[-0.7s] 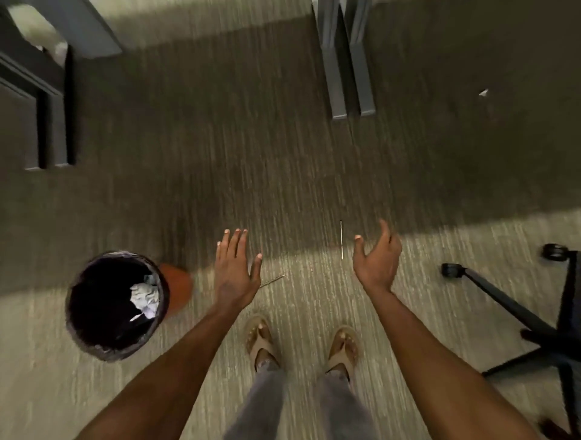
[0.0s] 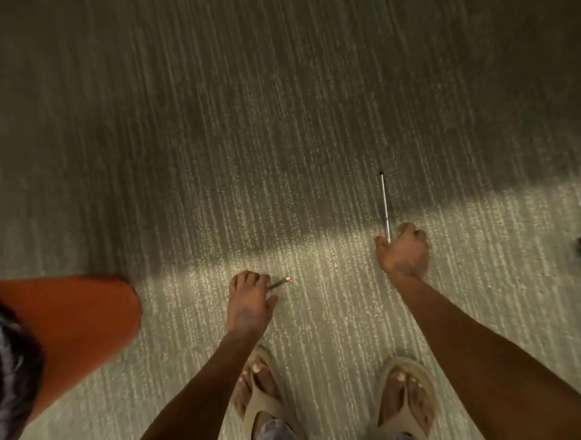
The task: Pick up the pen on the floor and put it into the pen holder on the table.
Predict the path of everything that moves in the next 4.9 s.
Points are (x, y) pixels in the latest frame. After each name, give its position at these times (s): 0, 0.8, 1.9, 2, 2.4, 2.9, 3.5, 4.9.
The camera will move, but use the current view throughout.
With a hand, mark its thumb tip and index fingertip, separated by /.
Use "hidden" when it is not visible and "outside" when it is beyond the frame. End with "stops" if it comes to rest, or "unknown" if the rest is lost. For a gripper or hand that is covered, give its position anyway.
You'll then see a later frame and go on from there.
silver pen: (385, 208) (317, 226) hidden hidden hidden hidden hidden hidden
black and yellow pencil: (271, 287) (247, 232) hidden hidden hidden hidden hidden hidden
left hand: (277, 295)/(268, 278) (242, 247)/(245, 241) unknown
right hand: (379, 238)/(398, 234) (304, 235)/(306, 221) unknown

